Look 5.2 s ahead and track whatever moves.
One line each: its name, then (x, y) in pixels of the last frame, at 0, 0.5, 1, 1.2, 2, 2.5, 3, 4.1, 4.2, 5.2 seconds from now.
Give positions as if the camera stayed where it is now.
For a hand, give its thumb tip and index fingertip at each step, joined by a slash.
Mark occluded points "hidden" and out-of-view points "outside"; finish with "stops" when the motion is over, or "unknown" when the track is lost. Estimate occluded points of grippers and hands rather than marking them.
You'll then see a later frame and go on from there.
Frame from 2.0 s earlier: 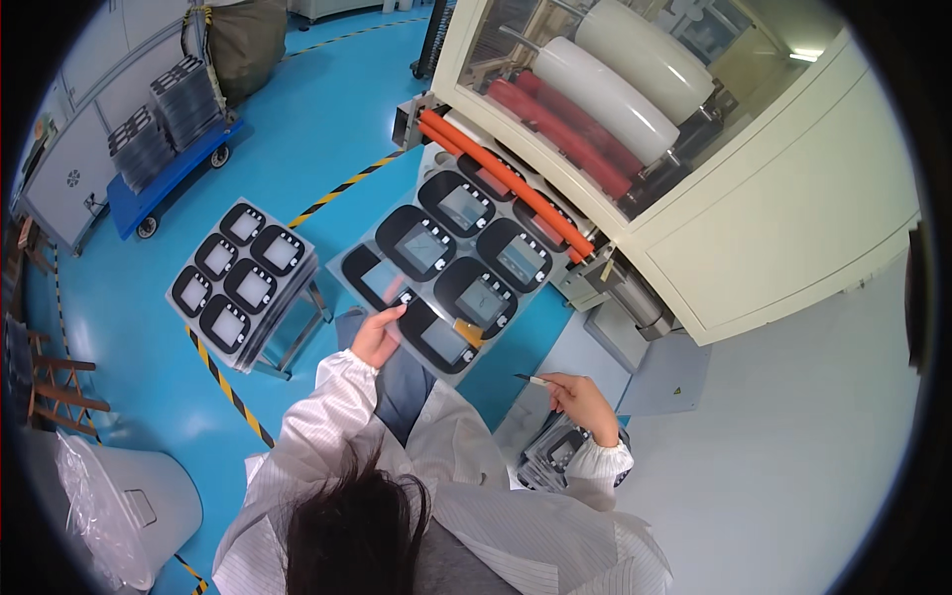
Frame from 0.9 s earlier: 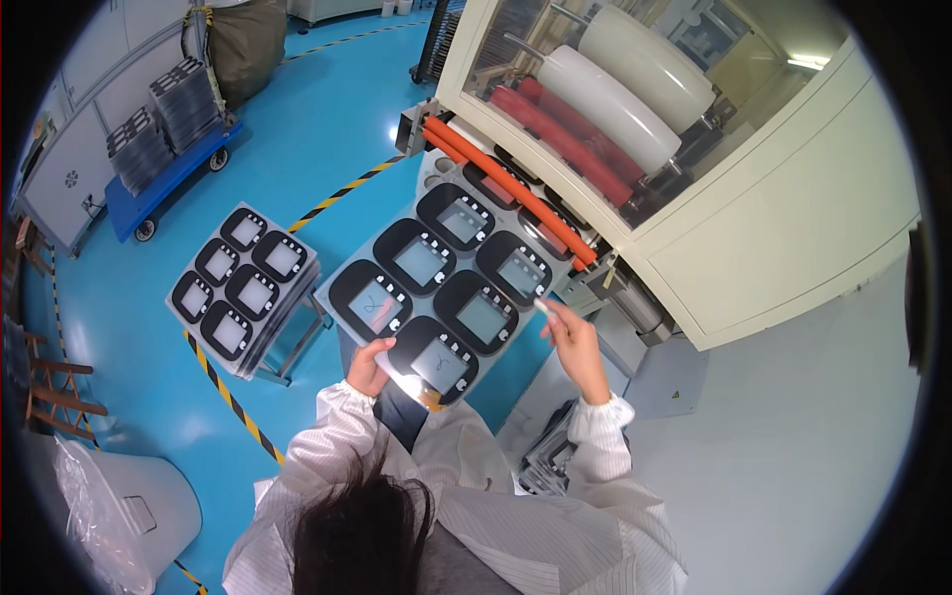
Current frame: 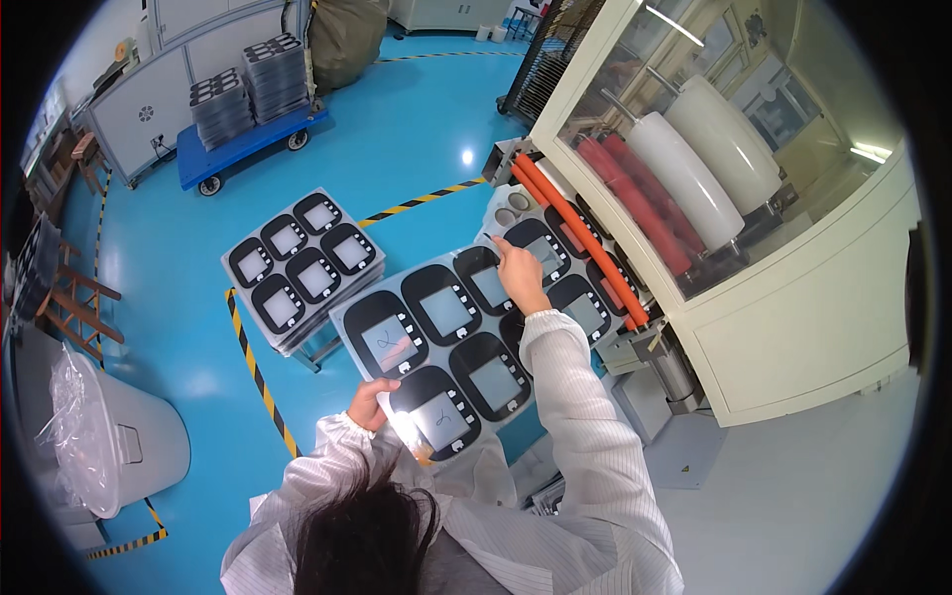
small white-handled knife: (491, 239) (576, 364) (576, 425) (574, 423) (583, 345) (552, 236) (505, 233) (570, 412) (569, 413) (568, 248)
bunch of clear sheets with black frames: (464, 342) (464, 342) (527, 296) (556, 276) (524, 293) (505, 309) (479, 336) (526, 301) (556, 275) (521, 296)
left hand: (395, 385)/(405, 348) (388, 389)/(398, 353) (457, 330)/(469, 320) (483, 317)/(493, 313) (453, 333)/(465, 324) (427, 353)/(447, 343) (397, 377)/(418, 358) (469, 323)/(480, 317) (481, 313)/(490, 310) (446, 340)/(467, 333)
right hand: (503, 253)/(495, 238) (587, 375)/(573, 362) (590, 436)/(578, 426) (591, 434)/(578, 422) (589, 359)/(581, 343) (559, 247)/(554, 232) (518, 247)/(510, 235) (586, 421)/(576, 418) (586, 420)/(575, 418) (574, 256)/(571, 243)

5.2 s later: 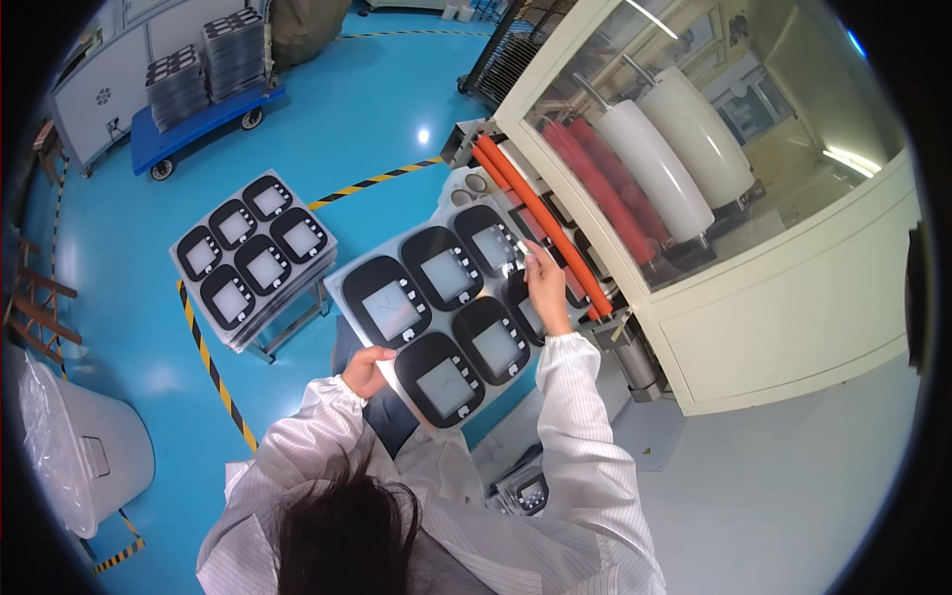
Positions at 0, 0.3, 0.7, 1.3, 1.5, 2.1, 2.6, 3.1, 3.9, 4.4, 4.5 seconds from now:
small white-handled knife: (522, 247) (483, 220) (456, 224) (450, 271) (505, 355) (520, 392) (503, 387) (496, 409) (474, 264) (434, 259) (452, 287)
bunch of clear sheets with black frames: (464, 309) (441, 323) (420, 338) (386, 355) (375, 354) (256, 252) (244, 239) (243, 240) stops
clear sheet with six black frames: hidden hidden (533, 271) (533, 271) (533, 271) (504, 297) (472, 305) (441, 322) (406, 363) (379, 382) (373, 378)
left hand: (386, 351)/(409, 341) (362, 370)/(380, 348) (339, 380)/(359, 368) (300, 401)/(324, 377) (293, 398)/(318, 372) (203, 277)/(216, 264) (181, 262)/(186, 258) (186, 266)/(178, 256) (343, 385)/(352, 347) (313, 408)/(322, 367) (306, 408)/(316, 367)
right hand: (528, 256)/(525, 241) (489, 228)/(484, 214) (467, 235)/(461, 223) (464, 292)/(451, 268) (516, 371)/(502, 352) (530, 400)/(517, 396) (517, 394)/(500, 393) (508, 414)/(489, 415) (479, 274)/(478, 260) (443, 260)/(436, 254) (460, 292)/(452, 284)

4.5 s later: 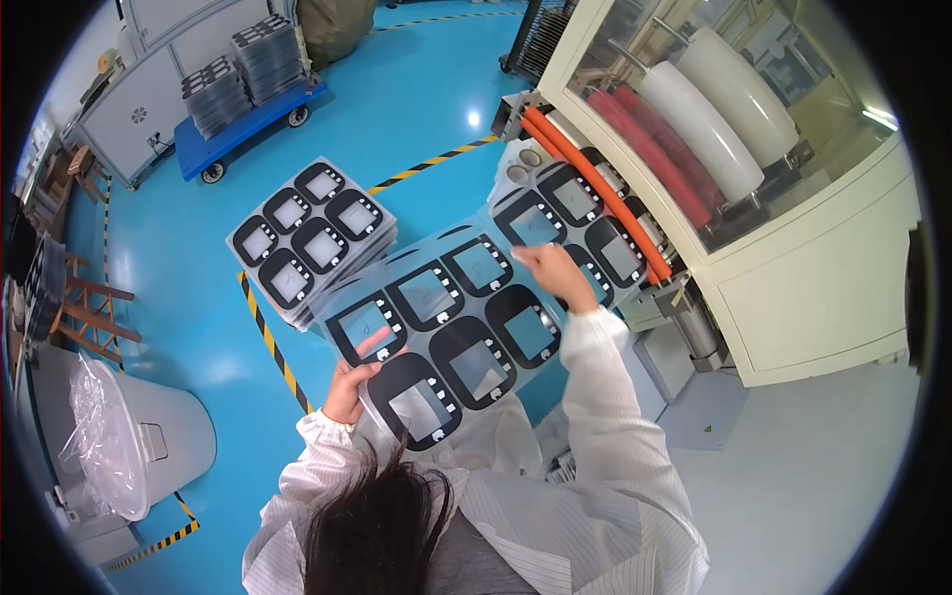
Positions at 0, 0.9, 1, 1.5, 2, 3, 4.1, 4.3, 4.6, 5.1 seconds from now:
small white-handled knife: (516, 253) (583, 388) (574, 385) (583, 337) (567, 214) (596, 374) (577, 331) (588, 326) (568, 386) (527, 444)
clear sheet with six black frames: (449, 327) (556, 249) (550, 254) (516, 272) (501, 290) (437, 316) (311, 228) stops
clear sheet with six black frames: hidden hidden hidden hidden hidden (583, 221) (565, 244) (559, 242) (546, 257) (531, 285)
left hand: (379, 371)/(387, 333) (504, 276)/(505, 260) (498, 286)/(496, 258) (461, 313)/(459, 280) (440, 331)/(438, 295) (373, 352)/(380, 320) (366, 274)/(355, 248) (523, 367)/(516, 310) (582, 360)/(554, 317) (568, 394)/(545, 352)
right hand: (524, 257)/(515, 250) (599, 395)/(587, 391) (591, 393)/(578, 388) (595, 350)/(584, 336) (574, 222)/(571, 207) (612, 372)/(599, 365) (590, 336)/(572, 340) (600, 339)/(583, 343) (595, 376)/(590, 366) (560, 423)/(533, 431)

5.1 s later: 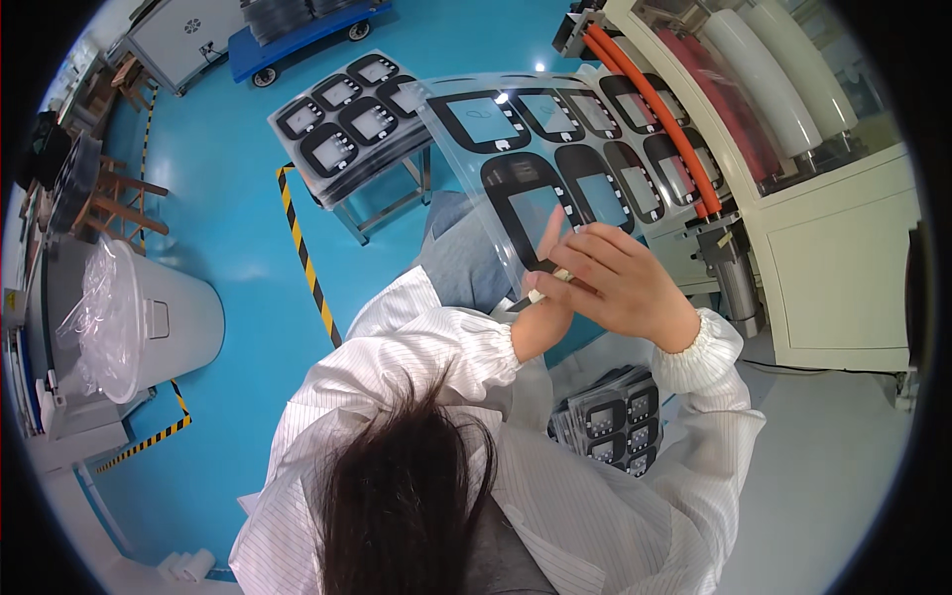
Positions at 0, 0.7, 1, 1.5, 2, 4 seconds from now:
small white-handled knife: (528, 299) (372, 201) (325, 125) (319, 93) hidden (474, 244)
clear sheet with six black frames: (562, 155) (488, 193) (458, 194) (421, 208) (426, 232) (288, 262)
clear sheet with six black frames: hidden hidden hidden hidden (571, 153) (476, 176)
left hand: (588, 267)/(568, 216) (493, 296)/(475, 248) (466, 302)/(448, 251) (429, 331)/(398, 275) (334, 301)/(356, 290) (220, 301)/(230, 275)
right hand: (572, 285)/(538, 276) (394, 188)/(368, 190) (337, 116)/(321, 122) (333, 84)/(316, 84) (360, 274)/(354, 268) (483, 259)/(467, 252)

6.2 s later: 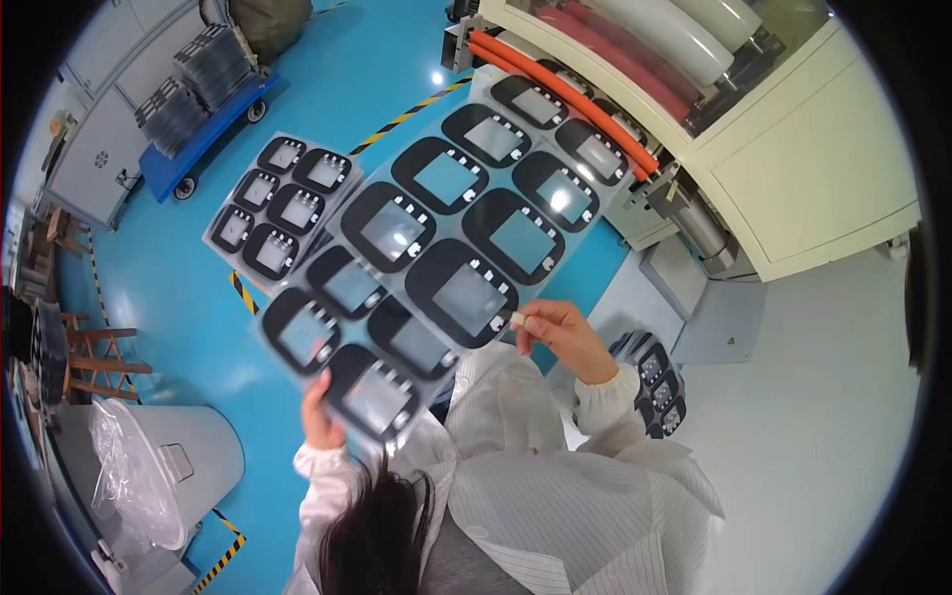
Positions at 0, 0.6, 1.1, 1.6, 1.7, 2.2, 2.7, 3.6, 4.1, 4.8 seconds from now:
small white-handled knife: (516, 318) (507, 170) (440, 155) (564, 266) (561, 259) (571, 291) (544, 122) (534, 176) (607, 275) (573, 245)
clear sheet with six black frames: (372, 320) (443, 254) (425, 269) (395, 280) (407, 269) (510, 178) (490, 195) (443, 241) (328, 202) (273, 196)
clear sheet with six black frames: hidden hidden hidden hidden hidden hidden hidden (561, 126) (561, 126) (533, 154)
left hand: (328, 386)/(328, 361) (390, 315)/(384, 278) (370, 342)/(365, 301) (346, 344)/(345, 312) (356, 330)/(363, 306) (446, 225)/(458, 216) (437, 264)/(435, 250) (382, 318)/(400, 298) (288, 260)/(296, 245) (233, 241)/(228, 240)
right hand: (528, 320)/(513, 327) (514, 179)/(507, 163) (454, 163)/(446, 155) (574, 275)/(568, 281) (577, 266)/(567, 273) (592, 289)/(578, 296) (552, 130)/(546, 115) (551, 185)/(533, 177) (618, 278)/(609, 285) (583, 249)/(566, 254)

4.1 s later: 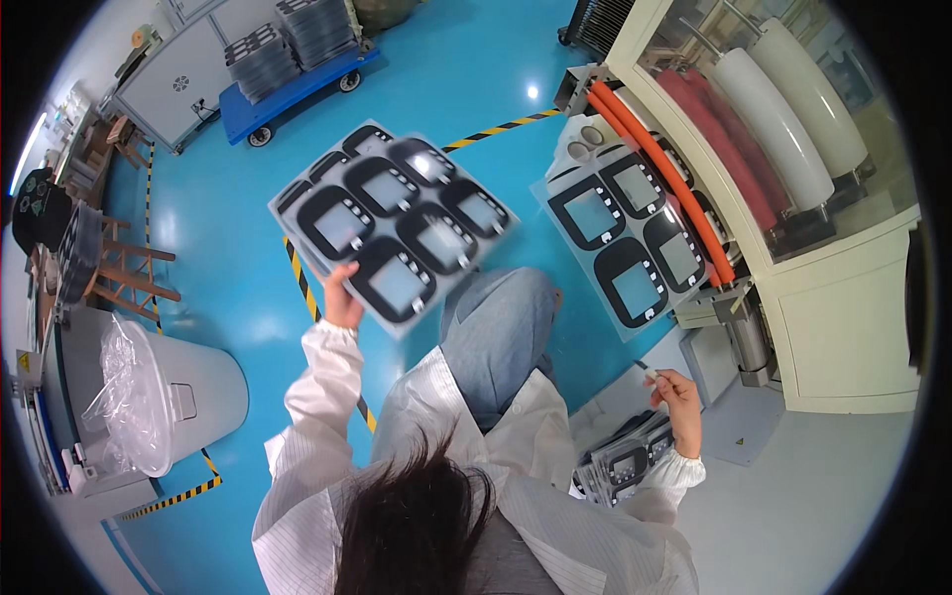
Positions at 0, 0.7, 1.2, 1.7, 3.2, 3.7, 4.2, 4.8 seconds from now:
small white-handled knife: (649, 372) (628, 338) (613, 358) (607, 358) (582, 211) (528, 205) (600, 383) (618, 370)
clear sheet with six black frames: (408, 219) (349, 190) (353, 191) (364, 188) stops
clear sheet with six black frames: (652, 220) (619, 239) (602, 247) (607, 247) (527, 295) (500, 330) (435, 338) (457, 327)
clear sheet with six black frames: hidden hidden hidden hidden (671, 224) (671, 224) (671, 224) (567, 289)
left hand: (354, 267)/(365, 253) (298, 222)/(293, 218) (443, 184)/(444, 152) (449, 197)/(456, 178) (461, 340)/(457, 303) (428, 379)/(424, 333) (368, 388)/(365, 344) (402, 362)/(405, 330)
right hand: (658, 378)/(647, 381) (637, 346)/(620, 345) (627, 360)/(610, 359) (621, 362)/(606, 359) (589, 222)/(585, 202) (541, 217)/(533, 201) (616, 390)/(604, 393) (624, 379)/(609, 379)

